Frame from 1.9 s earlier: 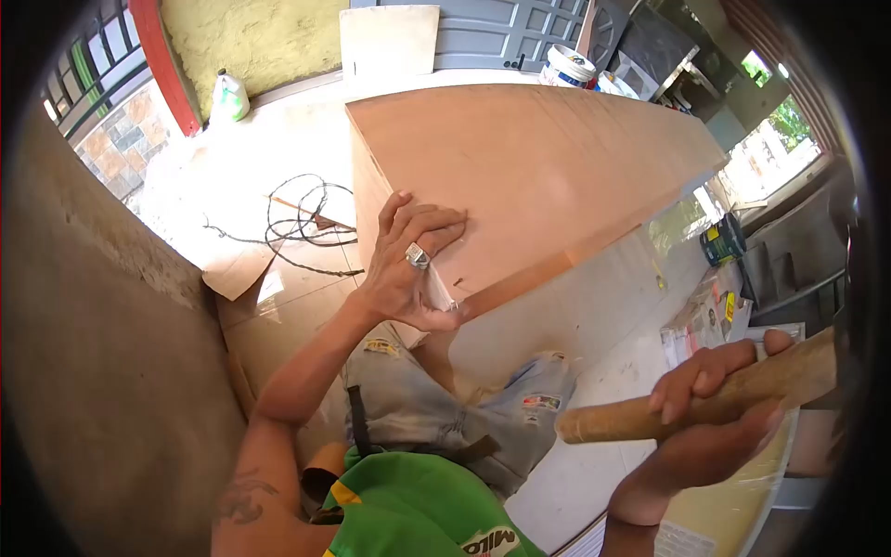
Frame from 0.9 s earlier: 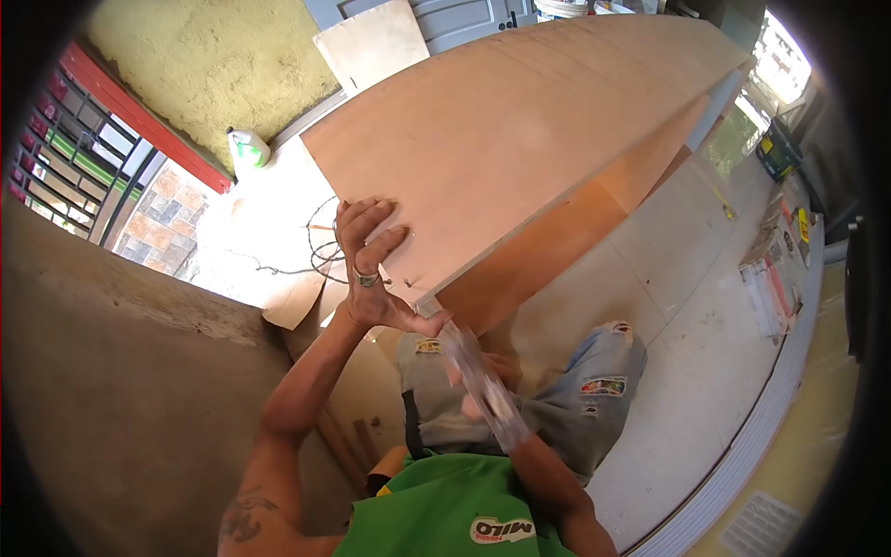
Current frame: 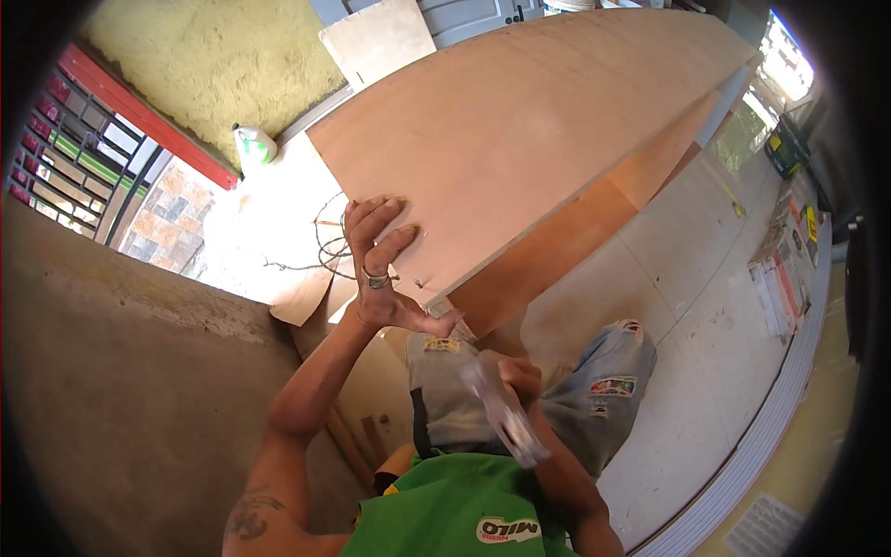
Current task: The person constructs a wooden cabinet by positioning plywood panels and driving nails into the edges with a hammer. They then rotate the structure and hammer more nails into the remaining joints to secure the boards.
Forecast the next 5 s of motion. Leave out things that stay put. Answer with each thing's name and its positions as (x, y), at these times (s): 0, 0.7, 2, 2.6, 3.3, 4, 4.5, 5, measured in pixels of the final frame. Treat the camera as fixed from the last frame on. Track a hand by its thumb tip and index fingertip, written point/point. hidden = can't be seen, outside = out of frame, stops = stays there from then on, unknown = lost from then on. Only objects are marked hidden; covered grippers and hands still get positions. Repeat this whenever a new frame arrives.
claw hammer with wooden handle: (501, 407) (587, 343) (519, 337) (579, 317) (615, 385) (609, 376) (611, 372) (645, 387)
left hand: (462, 309)/(413, 232) (456, 309)/(402, 229) (450, 306)/(399, 232) (414, 344)/(359, 254) (426, 452)/(425, 450) (417, 472)/(415, 469) (288, 253)/(300, 259) (303, 136)/(311, 144)
right hand: (471, 389)/(482, 380) (559, 385)/(565, 337) (537, 413)/(557, 386) (572, 364)/(579, 353) (603, 386)/(600, 400) (599, 377)/(593, 389) (602, 374)/(594, 389) (616, 403)/(622, 403)

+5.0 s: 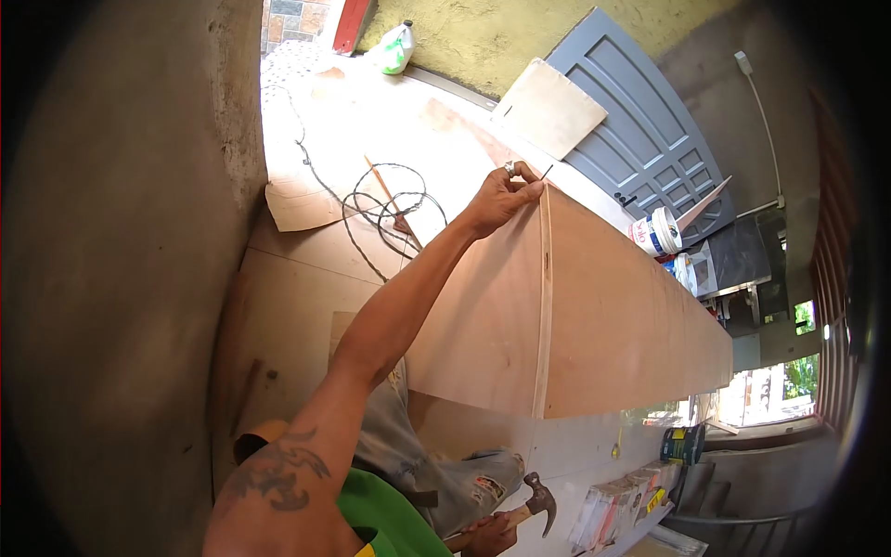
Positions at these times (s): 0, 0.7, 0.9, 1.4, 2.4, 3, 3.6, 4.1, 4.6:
claw hammer with wooden handle: (515, 517) (517, 511) (541, 515) (665, 498) (709, 230) (637, 244) (674, 264) (649, 246) (665, 238)
thin metal nail: (546, 173) (546, 173) (567, 141) (573, 174) (584, 182) (584, 186) (577, 190) stops
left hand: (544, 184)/(536, 191) (537, 182)/(536, 187) (552, 154)/(555, 160) (559, 185)/(553, 185) (558, 192)/(555, 184) (560, 192)/(559, 185) (540, 187)/(531, 213) (538, 188)/(546, 203) (537, 187)/(543, 205)
right hand: (490, 514)/(490, 515) (507, 508)/(493, 513) (533, 512)/(517, 516) (669, 495)/(645, 491) (708, 254)/(729, 206) (637, 266)/(650, 220) (683, 293)/(693, 254) (652, 256)/(656, 224) (667, 253)/(674, 220)

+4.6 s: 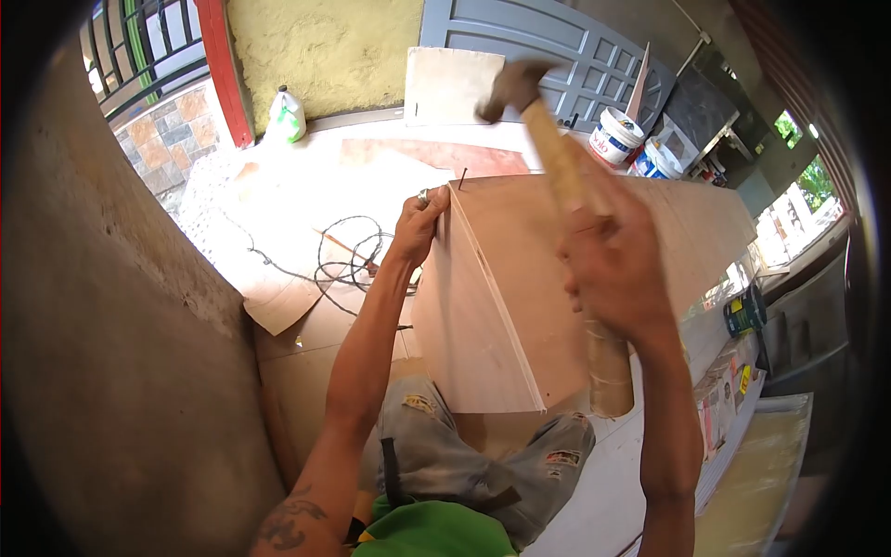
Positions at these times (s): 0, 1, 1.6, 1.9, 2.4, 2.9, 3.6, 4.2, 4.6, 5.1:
claw hammer with wooden handle: (565, 181) (655, 154) (741, 166) (584, 182) (570, 189) (557, 242) (594, 292) stops
left hand: (443, 189)/(461, 199) (442, 190)/(458, 193) (441, 188)/(458, 193) (442, 190)/(460, 196) (400, 185)/(438, 175) (383, 203)/(410, 192) (378, 510)/(374, 509) (375, 511)/(371, 508) (353, 530)/(349, 522) (480, 245)/(478, 244)
right hand: (570, 200)/(569, 151) (659, 163)/(644, 124) (777, 127)/(755, 77) (590, 203)/(584, 151) (579, 200)/(570, 154) (570, 252)/(563, 230) (596, 285)/(582, 287) stops

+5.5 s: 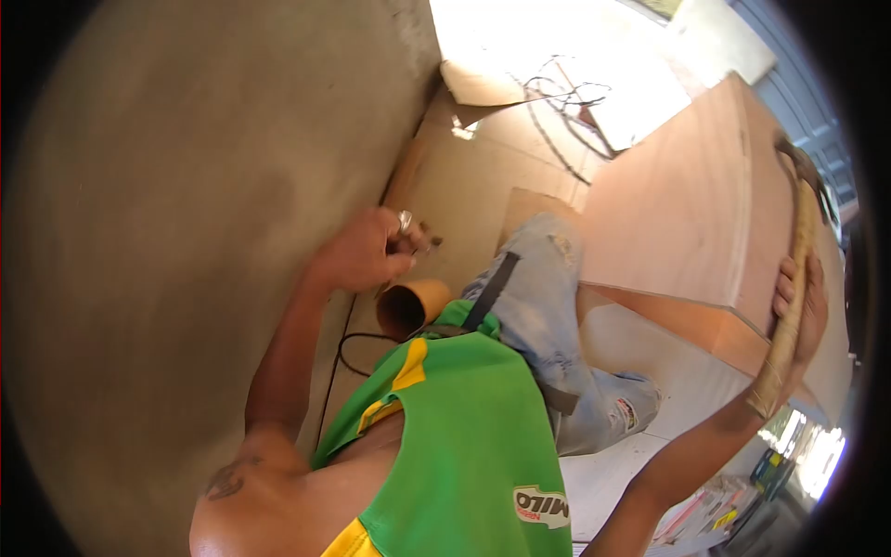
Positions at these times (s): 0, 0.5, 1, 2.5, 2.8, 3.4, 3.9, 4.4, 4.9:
claw hammer with wooden handle: (800, 251) (801, 258) (809, 262) (810, 262) (809, 262) hidden (832, 239) (836, 228) (829, 236)
left hand: (408, 263)/(416, 253) (441, 320)/(441, 312) (438, 319)/(433, 316) (771, 112)/(765, 114) (770, 116)/(765, 118) (765, 129)/(760, 125) (764, 132)/(760, 127) (509, 250)/(507, 247) (436, 326)/(429, 316)

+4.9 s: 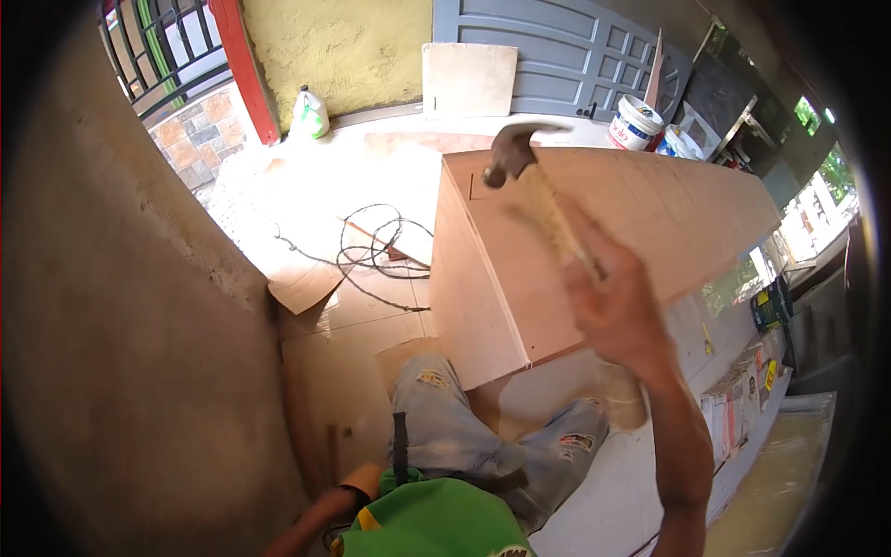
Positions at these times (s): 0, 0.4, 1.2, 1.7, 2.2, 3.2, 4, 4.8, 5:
claw hammer with wooden handle: (560, 234) (693, 48) (537, 106) (564, 170) (538, 190) (571, 173) (705, 168) (610, 139) (579, 166)
left hand: (378, 497)/(371, 493) (384, 494)/(376, 488) (355, 492)/(346, 489) (488, 406)/(488, 395) (554, 369)/(557, 363) (546, 383)/(546, 370) (542, 378)/(540, 377) (543, 381)/(561, 350) (543, 378)/(559, 355)
right hand: (573, 254)/(570, 189) outside (546, 129)/(529, 119) (568, 171)/(560, 115) (551, 198)/(540, 135) (578, 186)/(579, 134) (686, 137)/(685, 100) (598, 158)/(603, 115) (585, 185)/(590, 129)

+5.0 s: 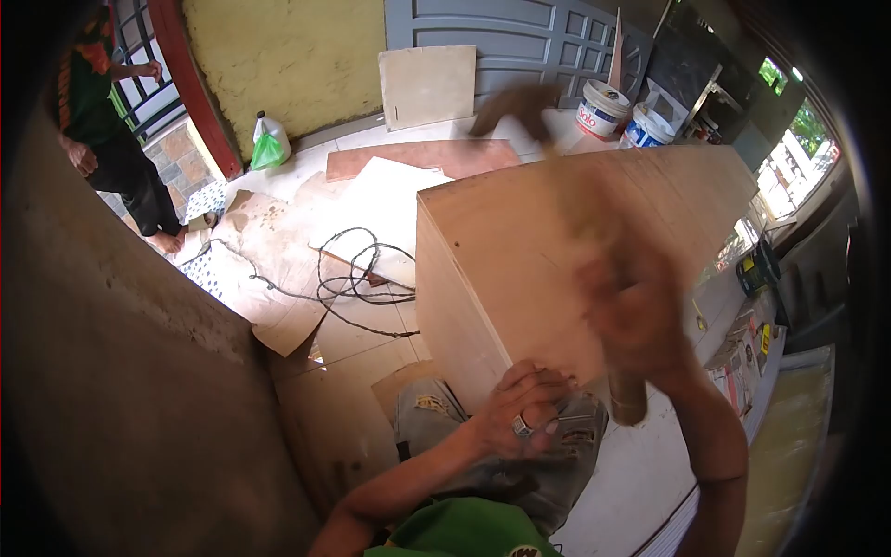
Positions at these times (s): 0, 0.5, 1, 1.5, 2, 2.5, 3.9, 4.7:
claw hammer with wooden handle: (585, 216) (629, 323) (649, 387) (648, 384) (745, 327) (762, 322) (765, 399) (641, 336)
thin metal nail: (574, 416) (441, 261) (486, 279) (489, 280) (492, 277) (494, 279) (492, 297) (492, 297)
left hand: (550, 417)/(565, 396) (441, 283)/(426, 289) (488, 285)/(493, 288) (492, 291)/(498, 285) (491, 289)/(493, 285) (490, 296)/(498, 288) (418, 271)/(467, 234) (419, 271)/(466, 235)
right hand: (594, 241)/(594, 167) (632, 347)/(641, 296) (649, 407)/(662, 360) (648, 408)/(671, 348) (741, 380)/(769, 274) (751, 358)/(774, 261) (817, 341)/(786, 313) (655, 404)/(662, 323)

